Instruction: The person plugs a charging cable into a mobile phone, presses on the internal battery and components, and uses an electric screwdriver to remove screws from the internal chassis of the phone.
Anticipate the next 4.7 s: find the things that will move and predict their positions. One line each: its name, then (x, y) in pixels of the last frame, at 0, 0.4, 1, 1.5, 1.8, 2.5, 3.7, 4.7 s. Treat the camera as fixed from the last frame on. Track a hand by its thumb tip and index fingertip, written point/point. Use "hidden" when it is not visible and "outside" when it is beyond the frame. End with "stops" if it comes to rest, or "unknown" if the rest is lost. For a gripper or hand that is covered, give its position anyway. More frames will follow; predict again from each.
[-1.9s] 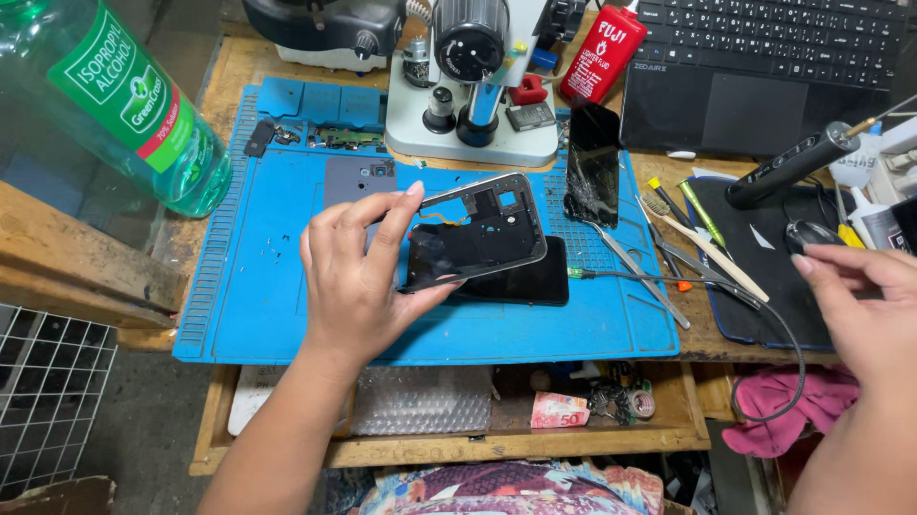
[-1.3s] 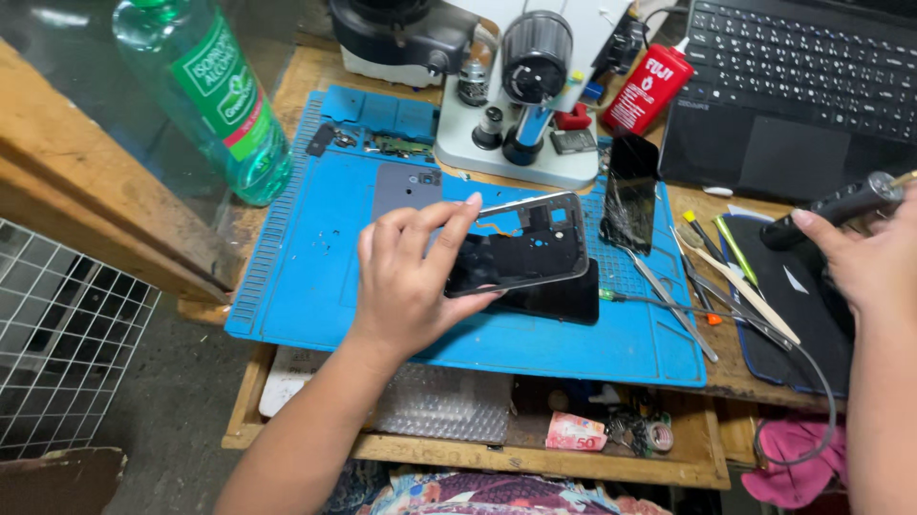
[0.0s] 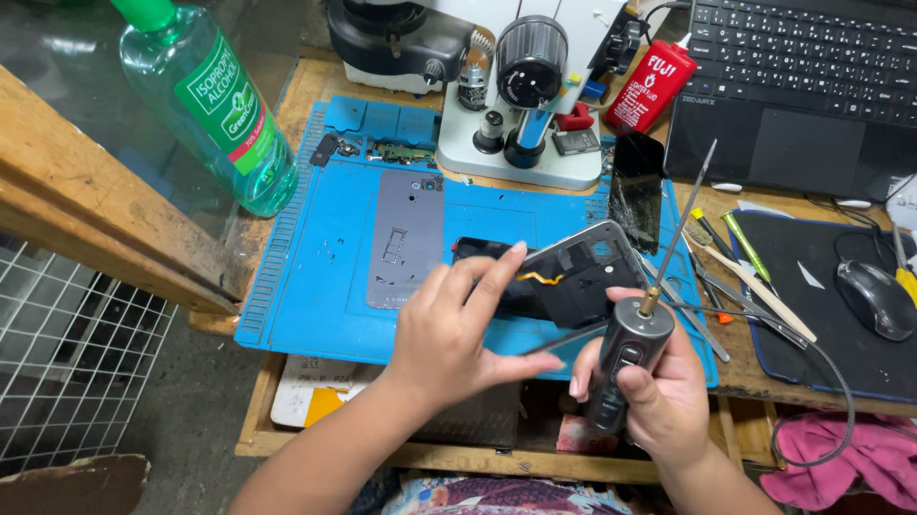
black phone mid-frame: (547, 296) (511, 395) (504, 369) (513, 371) (508, 366) (515, 367) (508, 369) (500, 363)
black electric screwdriver: (630, 351) (592, 380) (616, 352) (587, 412) (568, 414) (576, 408) (577, 410) (579, 428)
left hand: (549, 359)/(516, 248) (465, 296)/(571, 289) (483, 277)/(536, 255) (449, 259)/(539, 265) (438, 264)/(535, 263) (518, 319)/(541, 262) (432, 274)/(541, 262) (418, 257)/(526, 253)
right hand: (637, 378)/(616, 296) (599, 418)/(566, 353) (661, 352)/(590, 306) (586, 430)/(581, 359) (566, 429)/(559, 364) (570, 424)/(568, 358) (571, 426)/(569, 358) (577, 448)/(568, 387)

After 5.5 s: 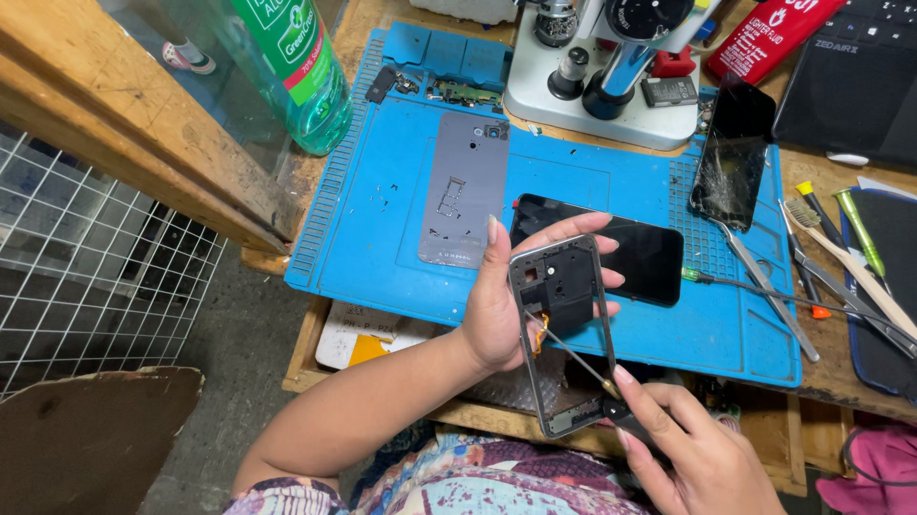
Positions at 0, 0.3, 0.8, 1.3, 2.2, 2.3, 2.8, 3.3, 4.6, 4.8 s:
right hand: (626, 436)/(622, 374) (626, 435)/(623, 371) (622, 437)/(618, 368) (626, 435)/(623, 368) (627, 439)/(621, 371) (629, 439)/(623, 369) (620, 439)/(615, 372) (618, 436)/(611, 365) stops

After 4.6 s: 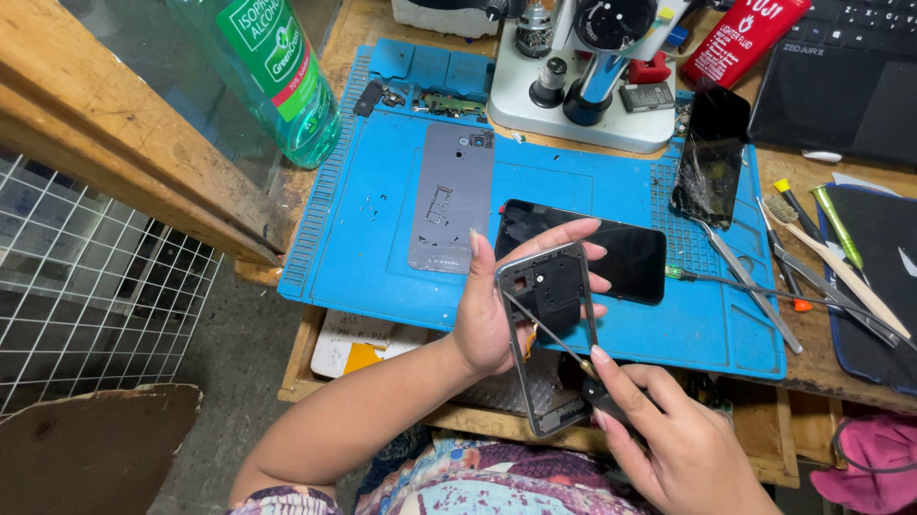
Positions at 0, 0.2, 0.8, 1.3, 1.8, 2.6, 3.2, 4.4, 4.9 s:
black phone mid-frame: (549, 339) (547, 334) (554, 337) (561, 338) (563, 337) (557, 344) (535, 358) stops
black electric screwdriver: (609, 403) (608, 415) (630, 399) (631, 398) (646, 391) (653, 392) (687, 396) (686, 396) (678, 396)
left hand: (465, 232)/(590, 224) (460, 232)/(586, 220) (479, 241)/(591, 225) (528, 268)/(590, 228) (515, 269)/(591, 230) (506, 248)/(602, 236) (504, 221)/(613, 261) (517, 225)/(621, 279) (518, 226)/(620, 282)
right hand: (604, 424)/(597, 355) (607, 431)/(599, 359) (622, 415)/(627, 344) (618, 413)/(627, 341) (635, 406)/(648, 337) (644, 408)/(655, 338) (680, 416)/(681, 345) (680, 416)/(677, 347) (665, 413)/(667, 343)

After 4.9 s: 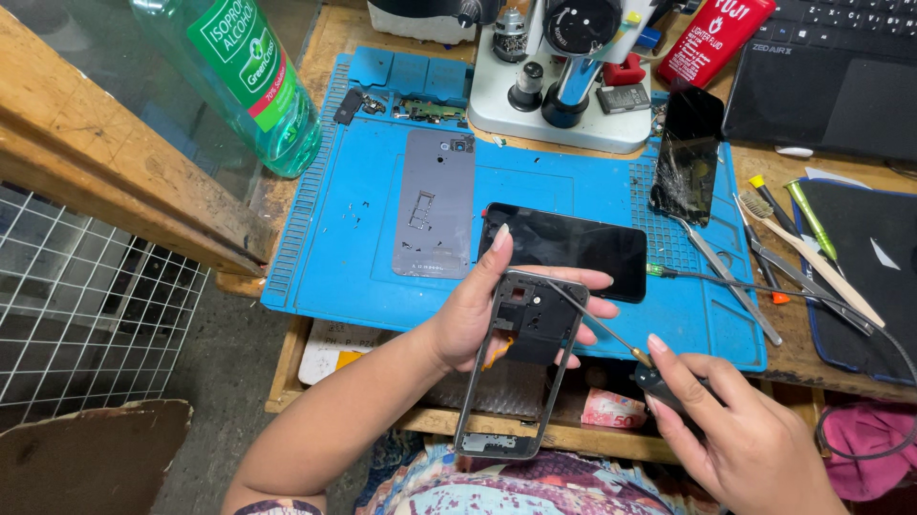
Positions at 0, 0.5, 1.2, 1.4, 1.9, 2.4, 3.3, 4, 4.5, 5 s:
black phone mid-frame: (519, 365) (522, 362) (522, 365) (522, 365) (533, 356) (553, 359) (564, 329) (605, 378) (587, 391) (567, 323)
black electric screwdriver: (663, 391) (673, 390) (647, 390) (643, 389) (663, 409) (638, 434) (690, 413) (748, 403) (726, 370) (688, 405)
left hand: (499, 228)/(603, 280) (494, 225)/(601, 272) (499, 229)/(606, 276) (500, 229)/(608, 278) (504, 237)/(590, 242) (565, 304)/(580, 304) (488, 243)/(511, 267) (436, 395)/(420, 388) (513, 350)/(567, 353) (516, 391)/(548, 285)
right hand: (651, 408)/(651, 338) (661, 410)/(663, 341) (640, 408)/(636, 342) (637, 408)/(631, 342) (658, 429)/(656, 358) (643, 446)/(623, 379) (657, 425)/(675, 359) (711, 413)/(722, 350) (691, 390)/(688, 326) (676, 426)/(696, 349)

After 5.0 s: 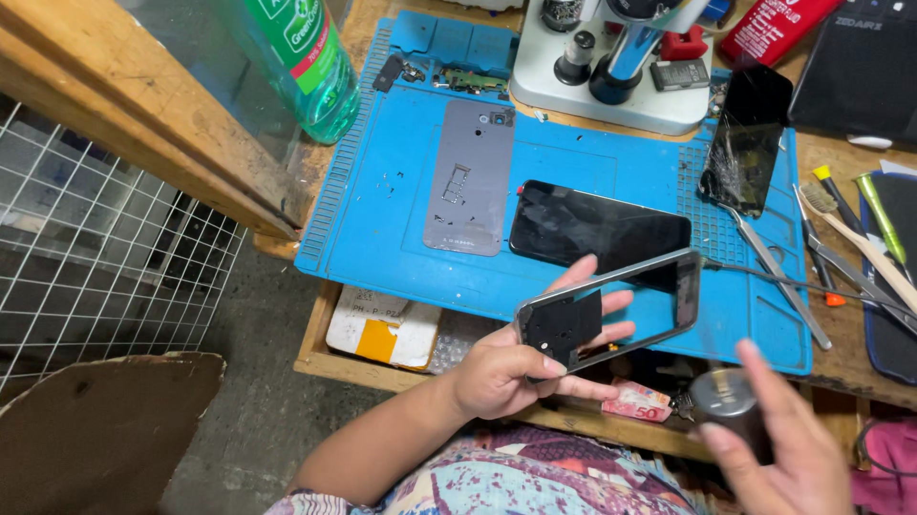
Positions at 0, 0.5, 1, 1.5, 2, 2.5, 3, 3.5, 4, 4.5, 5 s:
black electric screwdriver: (731, 408) (647, 429) (640, 428) (644, 424) (650, 423) (654, 423) stops
left hand: (552, 374)/(594, 270) (553, 382)/(586, 267) (559, 387)/(590, 270) (564, 384)/(590, 275) stops
right hand: (715, 428)/(746, 351) (640, 445)/(631, 390) (634, 446)/(625, 391) (637, 441)/(633, 385) (638, 438)/(641, 382) (640, 437)/(645, 379) (639, 437)/(645, 376) (646, 433)/(658, 373) (644, 435)/(654, 372) (649, 430)/(661, 372) (642, 434)/(654, 373)

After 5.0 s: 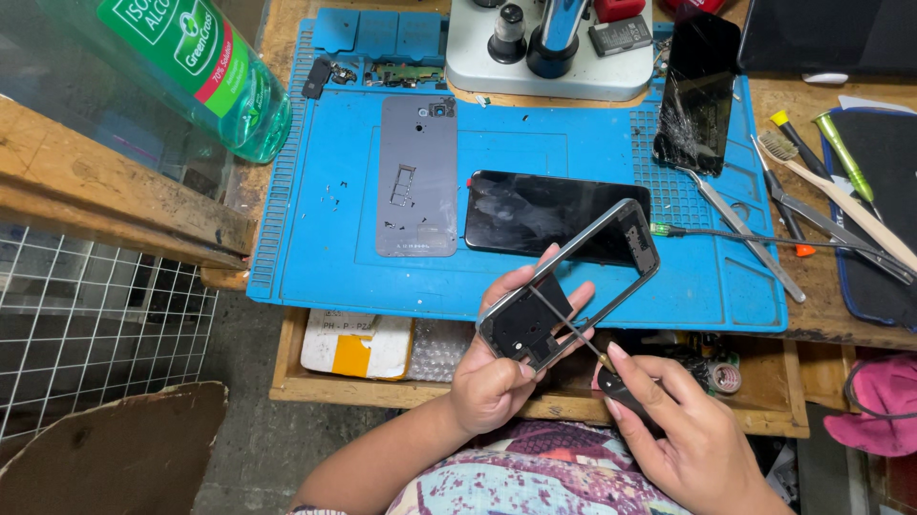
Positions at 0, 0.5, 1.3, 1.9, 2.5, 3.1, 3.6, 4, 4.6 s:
black phone mid-frame: (570, 285) (570, 285) (569, 284) (568, 289) (600, 378) (558, 380) stops
black electric screwdriver: (625, 395) (627, 391) (637, 385) (689, 363) (722, 381) (691, 373) (658, 384) stops
left hand: (530, 372)/(529, 265) (529, 373)/(528, 265) (530, 371)/(528, 267) (520, 377)/(523, 264) (486, 322)/(586, 304) (507, 277)/(607, 269) (490, 270)/(600, 266) stops
right hand: (611, 406)/(612, 345) (615, 404)/(617, 342) (622, 394)/(626, 332) (672, 371)/(715, 299) (755, 390)/(680, 323) (671, 396)/(683, 313) (650, 412)/(636, 361) stops

